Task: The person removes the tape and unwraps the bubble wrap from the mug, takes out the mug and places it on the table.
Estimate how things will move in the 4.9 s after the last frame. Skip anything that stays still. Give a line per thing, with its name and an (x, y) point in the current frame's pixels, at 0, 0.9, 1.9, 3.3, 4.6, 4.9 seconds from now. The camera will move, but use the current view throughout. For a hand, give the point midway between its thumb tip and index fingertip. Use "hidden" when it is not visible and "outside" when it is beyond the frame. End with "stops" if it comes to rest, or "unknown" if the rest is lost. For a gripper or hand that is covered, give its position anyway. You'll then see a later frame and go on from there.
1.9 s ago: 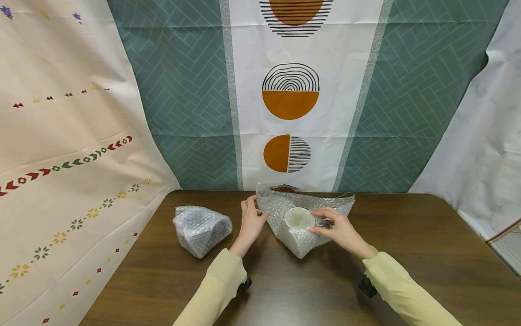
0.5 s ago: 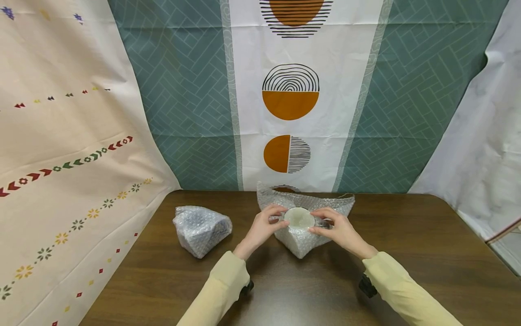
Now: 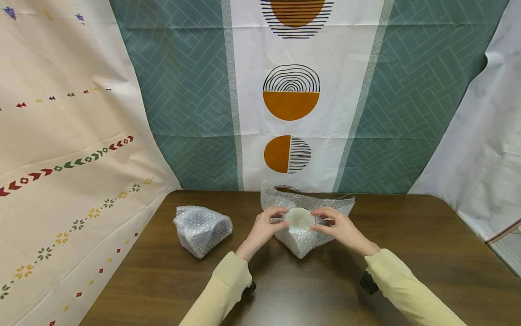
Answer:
clear bubble wrap sheet: (304, 223) (305, 223) (306, 223) (309, 227) (315, 232) (315, 232)
right hand: (309, 220) (307, 212) (316, 213) (335, 228) (353, 246) (354, 248)

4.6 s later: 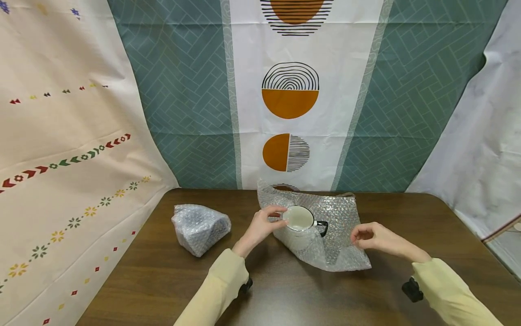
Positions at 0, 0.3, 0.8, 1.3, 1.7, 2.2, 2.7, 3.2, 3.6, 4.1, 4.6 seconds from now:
right hand: (352, 244) (353, 247) (353, 246) (351, 241) (347, 230) (335, 214) (322, 204) (309, 202) (304, 207) (302, 211) (303, 212)

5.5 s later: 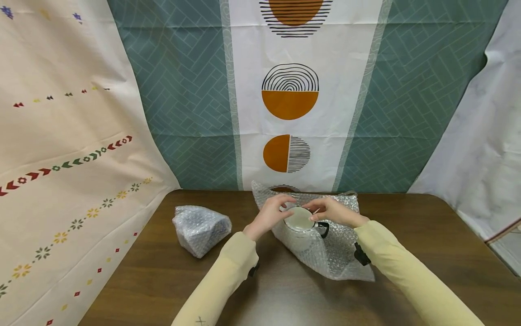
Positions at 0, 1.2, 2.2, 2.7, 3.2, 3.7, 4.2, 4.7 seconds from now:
clear bubble wrap sheet: (314, 236) (312, 237) (311, 239) (311, 239) (309, 240) (307, 241) stops
left hand: (293, 207) (278, 209) (260, 222) (257, 226) (258, 225) (257, 230) (255, 245) (248, 258)

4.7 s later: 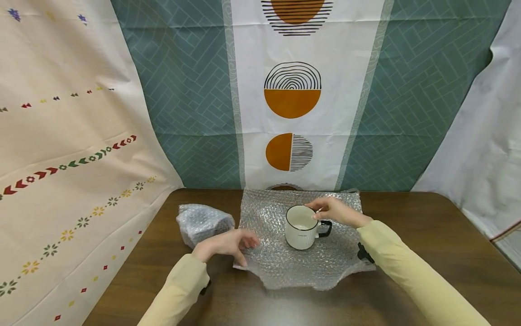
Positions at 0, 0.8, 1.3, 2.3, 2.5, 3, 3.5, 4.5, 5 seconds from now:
white mug with black handle: (301, 226) (301, 226) (301, 227) (301, 227) (301, 227) (301, 227) (302, 227) (310, 223) (326, 218)
right hand: (308, 211) (307, 212) (312, 210) (322, 221) (322, 223) (319, 227) (320, 227) (328, 223) (347, 219)

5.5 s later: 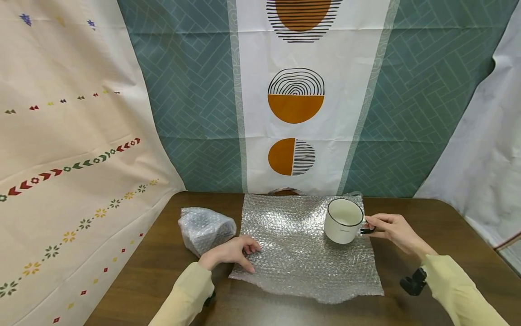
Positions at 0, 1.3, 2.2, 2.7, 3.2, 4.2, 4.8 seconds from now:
white mug with black handle: (344, 221) (385, 212) (389, 215) stops
left hand: (255, 261) (255, 262) (256, 262) (256, 261) (256, 261) (254, 230) (223, 214)
right hand: (368, 224) (408, 218) (411, 223) (411, 224) (412, 224) (363, 191) (302, 199)

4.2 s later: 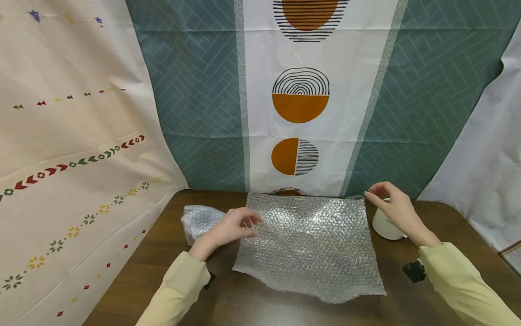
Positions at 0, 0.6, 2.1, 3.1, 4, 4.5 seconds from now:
bluish bubble-wrapped bundle: (204, 224) (204, 224) (204, 224) (209, 228) (210, 224) (218, 215)
left hand: (257, 229) (226, 213) (179, 215) (183, 222) (184, 215) (191, 207)
right hand: (367, 193) (305, 199) (235, 219) (227, 224) (227, 221) (234, 213)

